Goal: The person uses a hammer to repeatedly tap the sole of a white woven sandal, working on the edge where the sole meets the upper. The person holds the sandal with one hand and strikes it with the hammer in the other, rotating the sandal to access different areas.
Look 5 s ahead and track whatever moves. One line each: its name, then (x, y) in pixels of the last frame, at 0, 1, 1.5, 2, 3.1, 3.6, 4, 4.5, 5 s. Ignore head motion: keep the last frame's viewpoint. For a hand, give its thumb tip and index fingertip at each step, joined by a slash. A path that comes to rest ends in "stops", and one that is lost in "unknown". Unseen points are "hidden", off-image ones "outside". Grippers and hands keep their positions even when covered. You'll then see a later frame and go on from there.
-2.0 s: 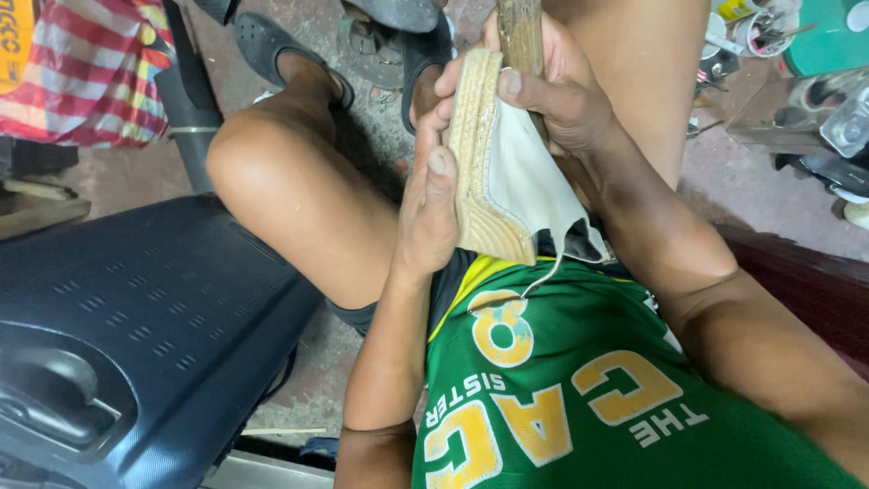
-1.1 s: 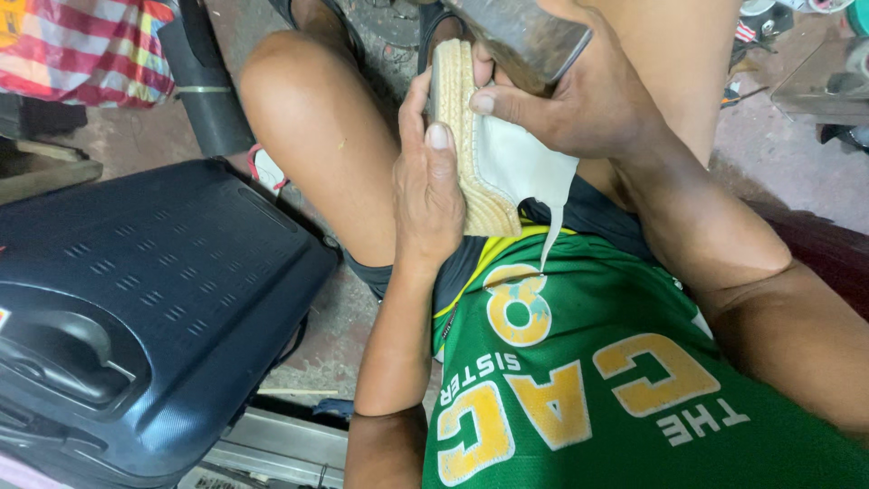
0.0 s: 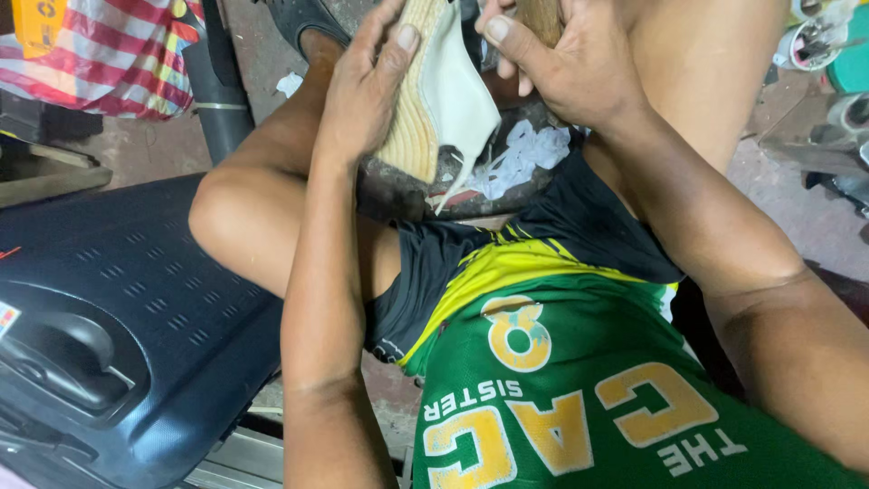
white woven wedge sandal: (434, 84) (432, 38) (440, 35) (452, 63) (454, 82) (460, 78) (465, 68) (444, 54) (447, 49)
wooden-handled hammer: (539, 16) outside outside outside outside outside outside outside outside
left hand: (409, 33)/outside outside (398, 13)/outside (399, 14)/outside (476, 97)/(437, 11) (475, 66)/(448, 11) (476, 49)/(445, 7) (435, 30)/(420, 23) (436, 1)/(445, 12)
right hand: (500, 24)/(495, 13) outside outside outside (492, 51)/(542, 18) (490, 45)/(528, 9) (481, 26)/(526, 1) outside outside

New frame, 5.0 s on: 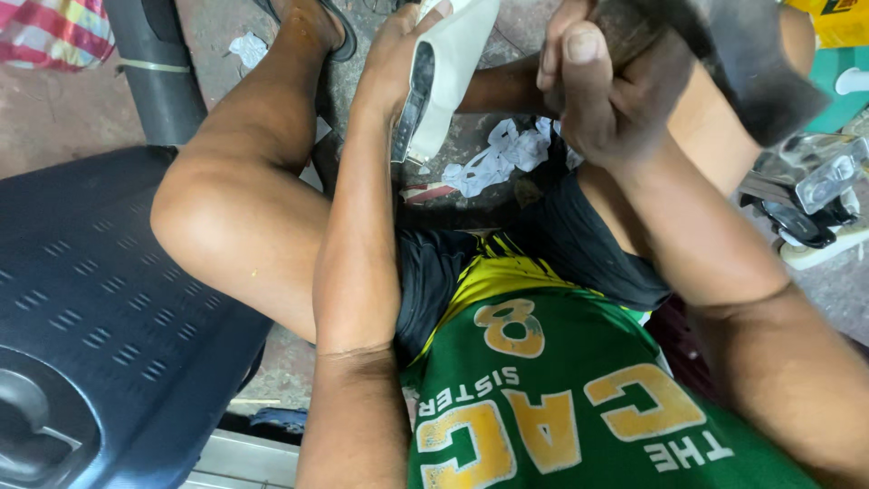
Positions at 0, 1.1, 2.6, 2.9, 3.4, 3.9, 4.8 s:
white woven wedge sandal: (445, 61) (429, 78) (501, 184) (426, 113) (429, 80) (420, 88) (410, 70)
wooden-handled hammer: (635, 30) hidden (640, 119) (575, 66) (572, 28) (530, 13) (571, 35)
left hand: (440, 10)/(444, 18) (413, 74)/(423, 58) (476, 173)/(463, 114) (415, 81)/(437, 76) (410, 52)/(433, 60) (418, 63)/(441, 67) (406, 48)/(433, 56)
right hand: (552, 27)/(534, 27) outside/(536, 17) (564, 151)/(594, 147) (555, 85)/(551, 63) (526, 21)/(527, 21) (528, 28)/(532, 19) (555, 58)/(549, 47)

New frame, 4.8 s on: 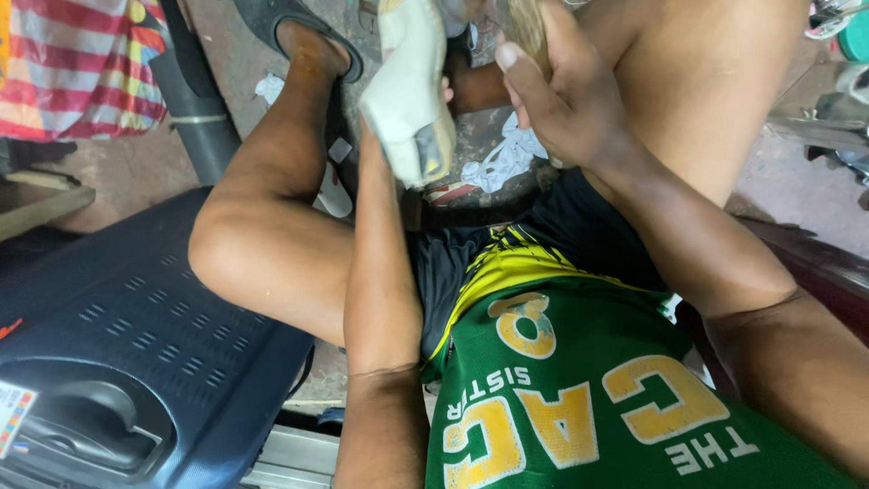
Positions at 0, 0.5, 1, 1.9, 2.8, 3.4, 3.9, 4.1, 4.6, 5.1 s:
white woven wedge sandal: (409, 84) (438, 90) (421, 157) (427, 205) (459, 218) (545, 322) (512, 325) (505, 331) (499, 327) (496, 323)
wooden-handled hammer: (524, 27) (531, 28) (574, 60) (582, 146) (607, 158) (577, 204) (529, 231) (522, 233) (513, 233) (509, 229)
left hand: (401, 65)/(430, 66) (407, 59)/(430, 58) (439, 137)/(476, 142) (307, 222)/(295, 220) (437, 265)/(393, 282) (508, 301)/(503, 271) (480, 284)/(457, 285) (491, 305)/(450, 292) (483, 311)/(475, 305) (483, 303)/(471, 298)
right hand: (510, 54)/(507, 43) (484, 53)/(481, 57) (517, 75)/(529, 58) (519, 204)/(522, 128) (569, 209)/(541, 99) (571, 282)/(514, 186) (523, 297)/(469, 219) (510, 303)/(461, 219) (509, 307)/(460, 232) (507, 294)/(449, 239)

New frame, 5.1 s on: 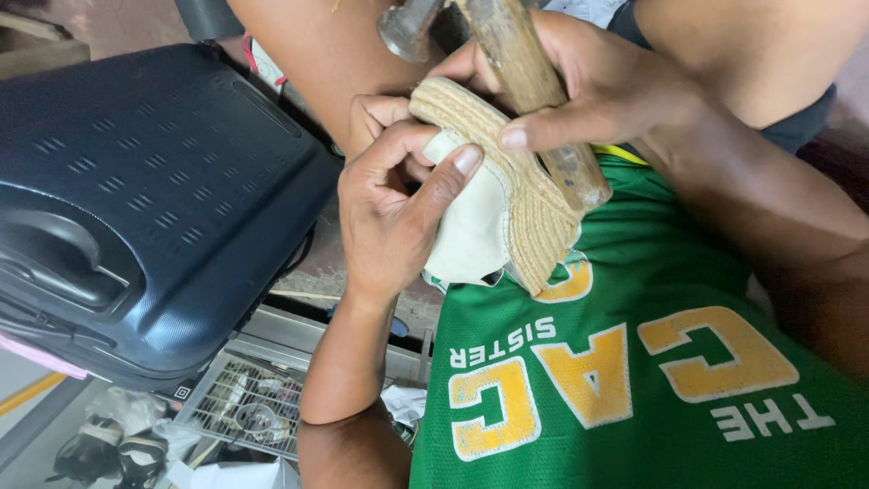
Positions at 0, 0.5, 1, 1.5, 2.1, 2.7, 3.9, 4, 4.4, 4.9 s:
white woven wedge sandal: (489, 187) (487, 178) (502, 183) (497, 222) (482, 180) (477, 112) (446, 7) outside outside outside
wooden-handled hammer: (517, 61) (512, 57) (540, 55) (548, 66) (559, 54) outside outside outside outside outside
left hand: (474, 160)/(461, 155) (465, 140)/(446, 134) (436, 136)/(435, 119) (469, 168)/(451, 115) (468, 198)/(437, 92) (457, 130)/(450, 60) (443, 12)/outside outside outside outside
right hand: (505, 146)/(442, 78) (505, 118)/(469, 72) (530, 140)/(470, 70) (557, 172)/(519, 111) (519, 169)/(520, 78) (645, 30)/outside outside outside outside outside

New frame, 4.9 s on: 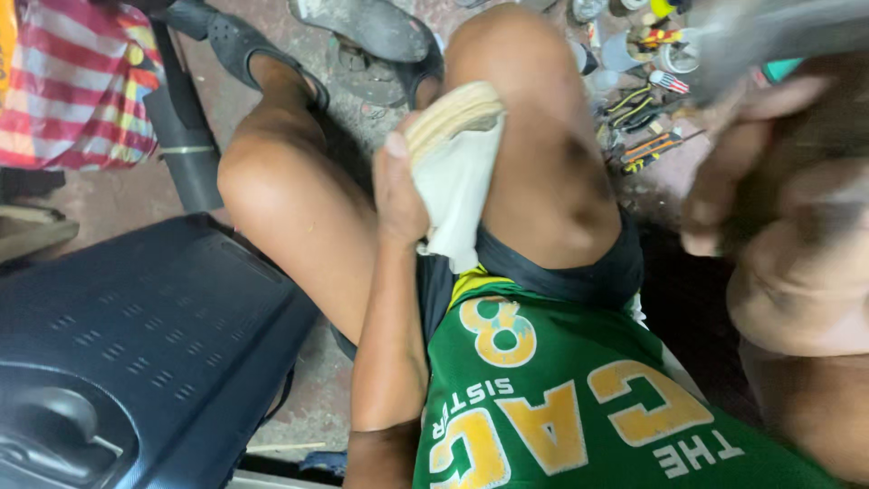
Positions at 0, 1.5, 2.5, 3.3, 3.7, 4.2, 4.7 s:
white woven wedge sandal: (456, 163) (419, 181) (370, 201) (454, 163) (477, 175) (488, 207) (481, 189)
wooden-handled hammer: (808, 102) (763, 163) (581, 172) (594, 127) (619, 111) (588, 87) (658, 90)
left hand: (400, 131)/(457, 115) (364, 130)/(437, 126) (323, 146)/(406, 171) (371, 163)/(403, 111) (418, 163)/(431, 125) (428, 159)/(465, 151) (379, 179)/(364, 144)
right hand: (760, 145)/(714, 113) (603, 192)/(581, 179) (543, 234)/(558, 202) (549, 176)/(561, 138) (548, 152)/(578, 132) (515, 165)/(528, 97) (543, 149)/(613, 114)

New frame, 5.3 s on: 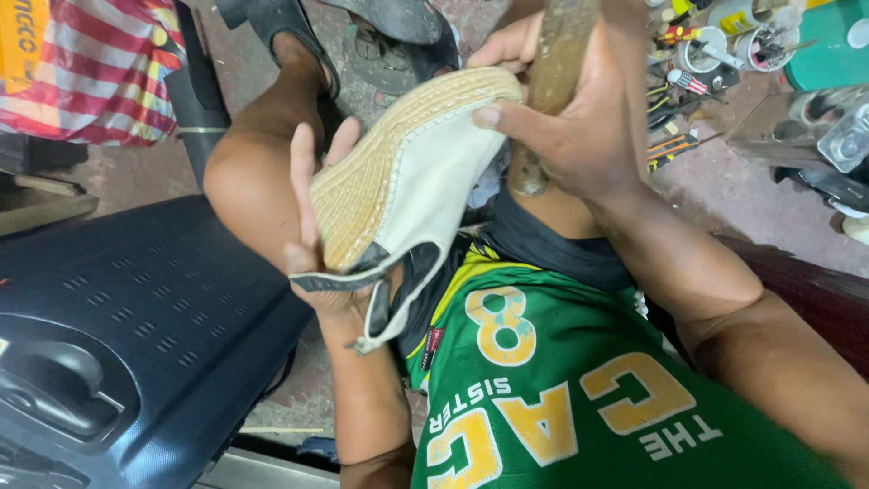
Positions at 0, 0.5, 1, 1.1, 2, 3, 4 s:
white woven wedge sandal: (407, 177) (381, 68) (397, 67) (394, 68) (429, 67) (477, 132) (467, 69)
wooden-handled hammer: (559, 61) (471, 37) (477, 1) outside outside (551, 57) (632, 73)
left hand: (296, 242)/(312, 137) (336, 106)/(352, 85) (355, 99)/(377, 79) (357, 97)/(378, 76) (375, 108)/(373, 87) (437, 129)/(421, 76) (407, 115)/(398, 69)
right hand: (482, 115)/(521, 55) (457, 64)/(471, 44) (439, 17)/(453, 4) (429, 19)/outside outside (512, 93)/(504, 48) (572, 70)/(589, 62)

